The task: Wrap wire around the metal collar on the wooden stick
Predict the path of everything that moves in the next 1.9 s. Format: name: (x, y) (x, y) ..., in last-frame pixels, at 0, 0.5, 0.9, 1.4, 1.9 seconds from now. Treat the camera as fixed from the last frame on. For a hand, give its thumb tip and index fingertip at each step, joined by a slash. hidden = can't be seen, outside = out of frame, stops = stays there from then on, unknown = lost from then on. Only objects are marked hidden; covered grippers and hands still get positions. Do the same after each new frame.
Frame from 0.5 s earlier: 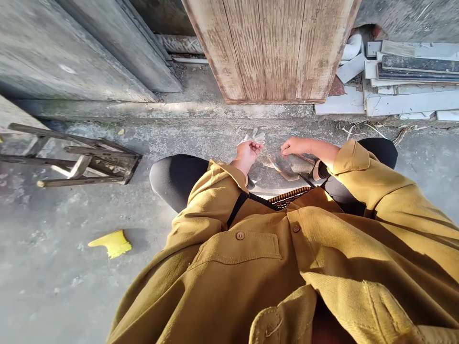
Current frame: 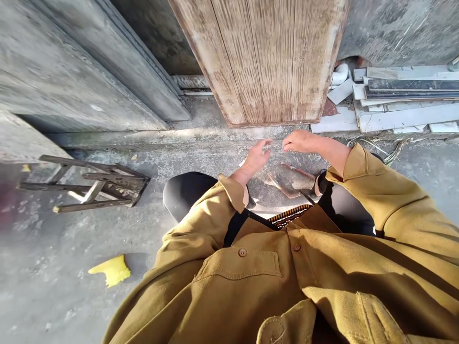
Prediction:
left hand: (270, 155)/(271, 147) (285, 129)/(280, 132) (287, 135)/(286, 136) (288, 138)/(287, 139) (285, 127)/(280, 132)

